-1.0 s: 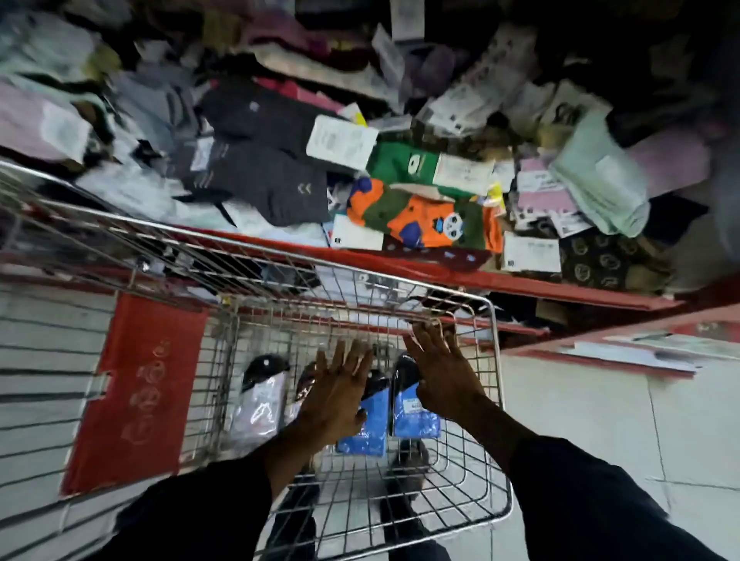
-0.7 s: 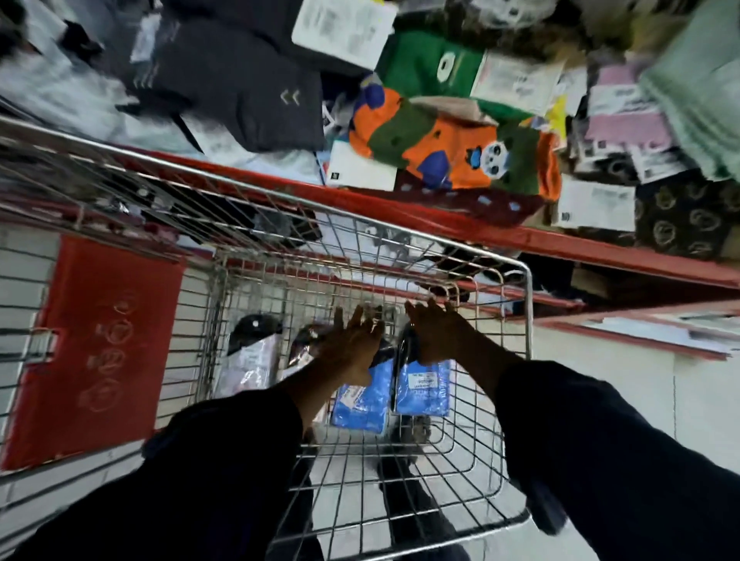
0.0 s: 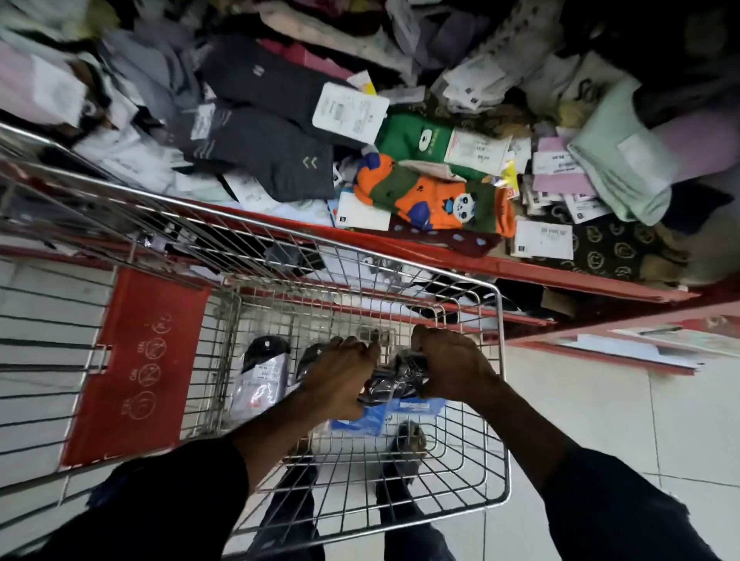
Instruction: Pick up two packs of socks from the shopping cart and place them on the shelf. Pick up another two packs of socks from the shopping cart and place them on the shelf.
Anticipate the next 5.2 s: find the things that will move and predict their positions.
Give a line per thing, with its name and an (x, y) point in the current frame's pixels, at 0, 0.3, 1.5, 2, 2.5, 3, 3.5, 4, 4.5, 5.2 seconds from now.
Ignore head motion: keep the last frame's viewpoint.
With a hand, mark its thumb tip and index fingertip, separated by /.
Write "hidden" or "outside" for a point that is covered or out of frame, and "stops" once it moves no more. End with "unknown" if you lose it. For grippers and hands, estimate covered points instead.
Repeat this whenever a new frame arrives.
blue and black sock pack: (364, 403) (326, 323) hidden hidden hidden hidden hidden hidden hidden hidden
blue and black sock pack: (416, 386) (427, 307) outside outside outside stops
white and black Reebok sock pack: (260, 379) (260, 379) (260, 379) (260, 379) (260, 379) (260, 379) (260, 379) (247, 398) (31, 234) hidden
white and black Reebok sock pack: (309, 368) (309, 368) (309, 368) (309, 368) (309, 368) (309, 368) (309, 368) (296, 390) (193, 213) hidden
left hand: (354, 403)/(365, 353) (312, 340)/(325, 260) unknown
right hand: (407, 390)/(419, 343) (428, 323)/(427, 258) unknown

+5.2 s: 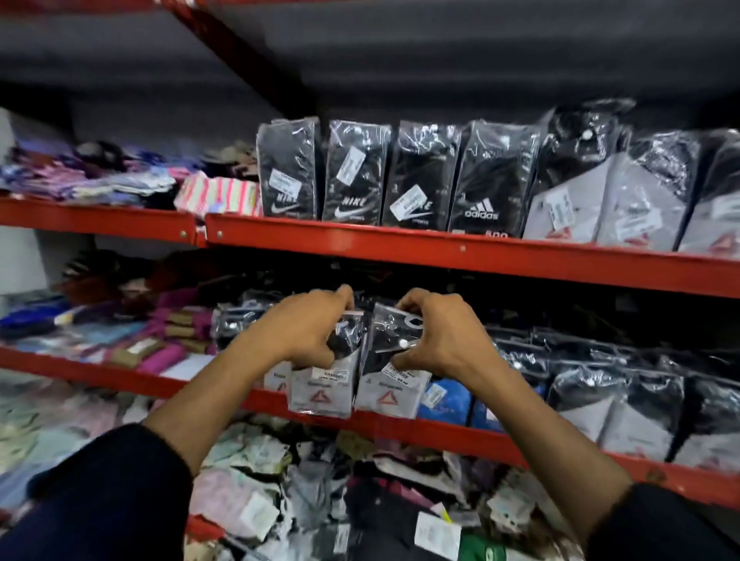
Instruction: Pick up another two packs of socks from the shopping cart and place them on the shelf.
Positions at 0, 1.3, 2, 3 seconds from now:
left hand: (326, 354)/(345, 305) (347, 363)/(357, 322) (340, 357)/(366, 317) (373, 380)/(378, 319)
right hand: (392, 366)/(399, 316) (393, 360)/(398, 340) (395, 355)/(383, 315) (443, 367)/(474, 330)

